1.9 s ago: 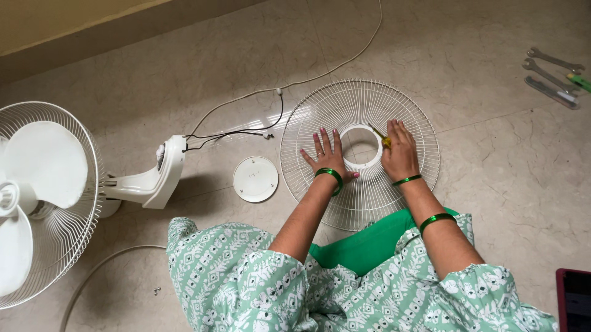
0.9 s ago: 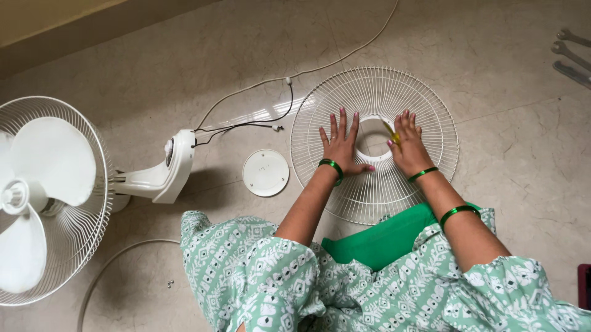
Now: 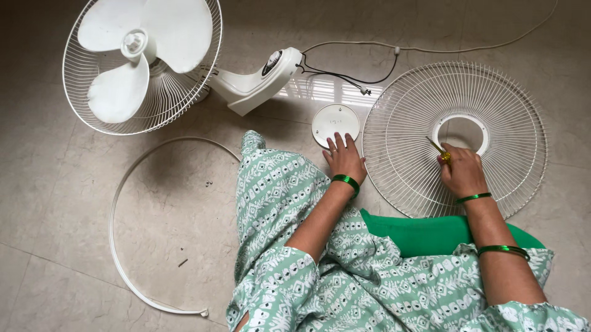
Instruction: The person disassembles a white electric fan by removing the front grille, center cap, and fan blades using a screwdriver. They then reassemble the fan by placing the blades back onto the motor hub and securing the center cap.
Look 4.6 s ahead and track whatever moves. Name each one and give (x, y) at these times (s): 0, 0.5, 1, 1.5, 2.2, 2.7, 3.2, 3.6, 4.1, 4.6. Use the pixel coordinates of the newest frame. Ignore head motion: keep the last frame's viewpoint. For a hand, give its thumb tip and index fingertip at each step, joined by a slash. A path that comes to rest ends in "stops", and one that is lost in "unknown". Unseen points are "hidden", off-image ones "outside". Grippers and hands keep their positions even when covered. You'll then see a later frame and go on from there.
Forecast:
white wire front grille: (456, 140) (476, 114) (380, 184) outside (38, 237) (49, 213) (28, 221) stops
yellow screwdriver: (440, 152) (472, 160) hidden hidden hidden hidden (373, 151) (400, 140) (387, 138) (417, 147)
round white logo plate: (335, 124) (335, 124) (335, 124) (335, 124) (335, 124) (335, 124) (335, 124) (335, 124) (326, 123) (309, 103)
left hand: (363, 160)/(346, 134) (364, 149)/(370, 143) (361, 233)/(357, 217) outside (96, 234)/(88, 228) (124, 232)/(115, 222) (173, 195)/(166, 185) (320, 133)/(312, 99) (320, 152)/(329, 92) (285, 97)/(336, 95)
right hand: (443, 161)/(443, 144) (466, 152)/(468, 150) (435, 159)/(433, 160) unknown

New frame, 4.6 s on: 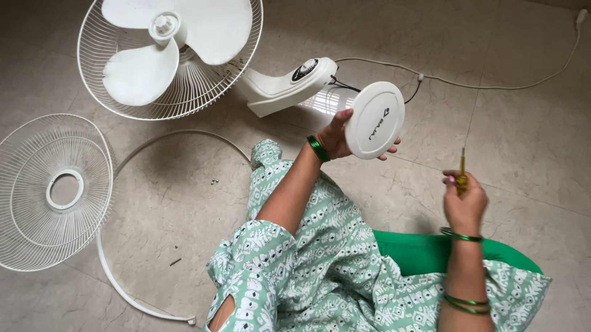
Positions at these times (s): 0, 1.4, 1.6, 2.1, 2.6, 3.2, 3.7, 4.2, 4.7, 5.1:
yellow screwdriver: (462, 175) hidden hidden (441, 241) (446, 193) (454, 230) (463, 175) (478, 170) (495, 150) (495, 150)
round white logo plate: (375, 120) (143, 233) (187, 214) (179, 201) (174, 193) stops
white electric fan with blades and rear grille: (185, 48) (185, 48) (185, 48) (185, 48) (185, 48) (185, 48) (185, 48) (169, 41) (227, 25) (272, 14)
left hand: (352, 111)/(395, 114) (162, 238)/(117, 228) (211, 227)/(149, 213) (201, 210)/(141, 201) (255, 214)/(269, 193) (230, 162)/(233, 151) (342, 98)/(296, 66) (297, 97)/(292, 58) (337, 124)/(342, 81) (369, 149)/(381, 108)

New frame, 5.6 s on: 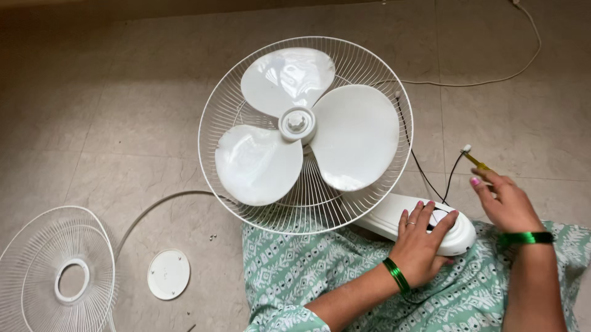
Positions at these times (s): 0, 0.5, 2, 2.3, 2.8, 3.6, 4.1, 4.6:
white electric fan with blades and rear grille: (309, 138) (320, 144) (351, 306) outside outside (491, 329) (439, 247) outside
left hand: (448, 261)/(454, 213) (213, 151)/(200, 142) (288, 295)/(238, 244) (275, 274)/(236, 217) (276, 259)/(252, 200) (382, 194)/(382, 182) (374, 189)/(381, 197) (371, 198)/(379, 200)
right hand: (476, 183)/(475, 170) (396, 228)/(413, 196) (457, 204)/(444, 200) (460, 215)/(463, 202) (481, 257)/(491, 254) (392, 204)/(418, 205) (389, 214)/(411, 212) (392, 233)/(410, 215)

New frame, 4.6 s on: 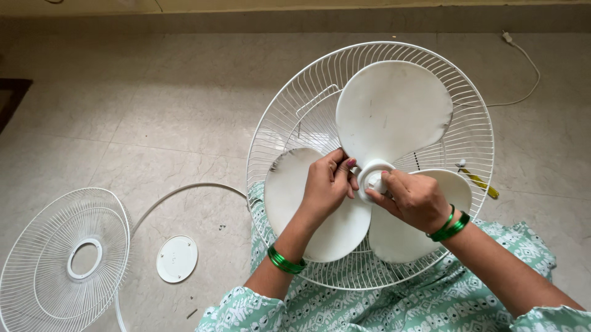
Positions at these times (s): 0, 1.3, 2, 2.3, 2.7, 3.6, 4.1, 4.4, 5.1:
white electric fan with blades and rear grille: (370, 164) (369, 180) (370, 174) (371, 172) (372, 178) (372, 174) (366, 170) (377, 165) (385, 179)
left hand: (352, 163)/(359, 166) (352, 199)/(347, 196) (350, 197)/(351, 191) (349, 195)/(351, 191) (351, 195)/(359, 184) (351, 196)/(357, 190) (352, 190)/(355, 184) (364, 183)/(368, 176) (323, 184)/(310, 166)
right hand: (370, 195)/(385, 179) (416, 212)/(419, 219) (400, 230)/(401, 236) (391, 233)/(392, 239) (431, 188)/(444, 176) (430, 189)/(437, 204) (390, 232)/(386, 243) (363, 239)/(356, 236) (368, 203)/(391, 187)

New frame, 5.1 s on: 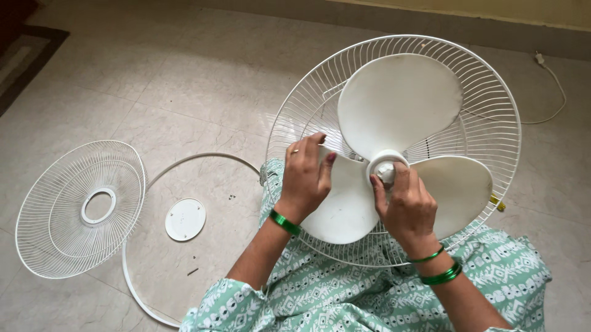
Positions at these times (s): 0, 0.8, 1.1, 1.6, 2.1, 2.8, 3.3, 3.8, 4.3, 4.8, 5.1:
left hand: (333, 154)/(323, 136) (336, 145)/(334, 170) (329, 161)/(336, 186) (330, 191)/(352, 200) (338, 203)/(355, 207) (360, 221)/(375, 212) (369, 222)/(361, 205) (325, 123)/(306, 102) (318, 120)/(308, 113) (303, 198)/(295, 202) (338, 245)/(329, 251)
right hand: (373, 177)/(396, 164) (380, 170)/(390, 176) (379, 169)/(389, 175) (380, 171)/(393, 175) (378, 169)/(406, 173) (385, 164)/(405, 172) (384, 160)/(404, 164) (382, 170)/(406, 166) (379, 168)/(407, 168) (381, 159)/(403, 170) (379, 159)/(403, 172)

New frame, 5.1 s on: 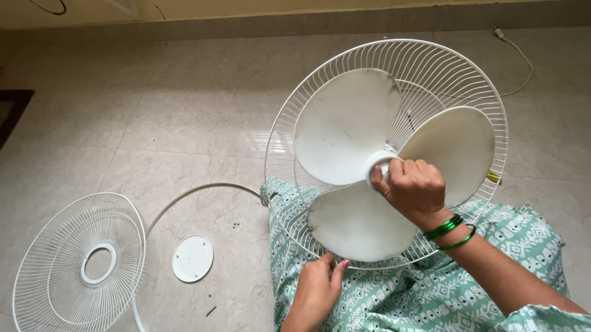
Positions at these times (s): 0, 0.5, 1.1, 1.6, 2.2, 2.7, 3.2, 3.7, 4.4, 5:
white electric fan with blades and rear grille: (385, 155) (381, 144) (382, 157) (384, 153) (369, 155) (376, 154) stops
left hand: (343, 258)/(334, 265) (296, 152)/(288, 141) (287, 178)/(287, 179) (285, 209)/(282, 212) (364, 192)/(360, 162) (380, 189)/(370, 166) (377, 187)/(375, 168) (382, 188)/(377, 165) (310, 139)/(291, 97) (278, 196)/(303, 162)
right hand: (374, 168)/(400, 178) (383, 178)/(392, 160) (375, 187)/(379, 172) (375, 183)/(393, 166) (428, 230)/(436, 204) (482, 212)/(459, 202) (457, 168)/(456, 139) (404, 165)/(405, 143) (367, 185)/(374, 173) (365, 184)/(373, 172)

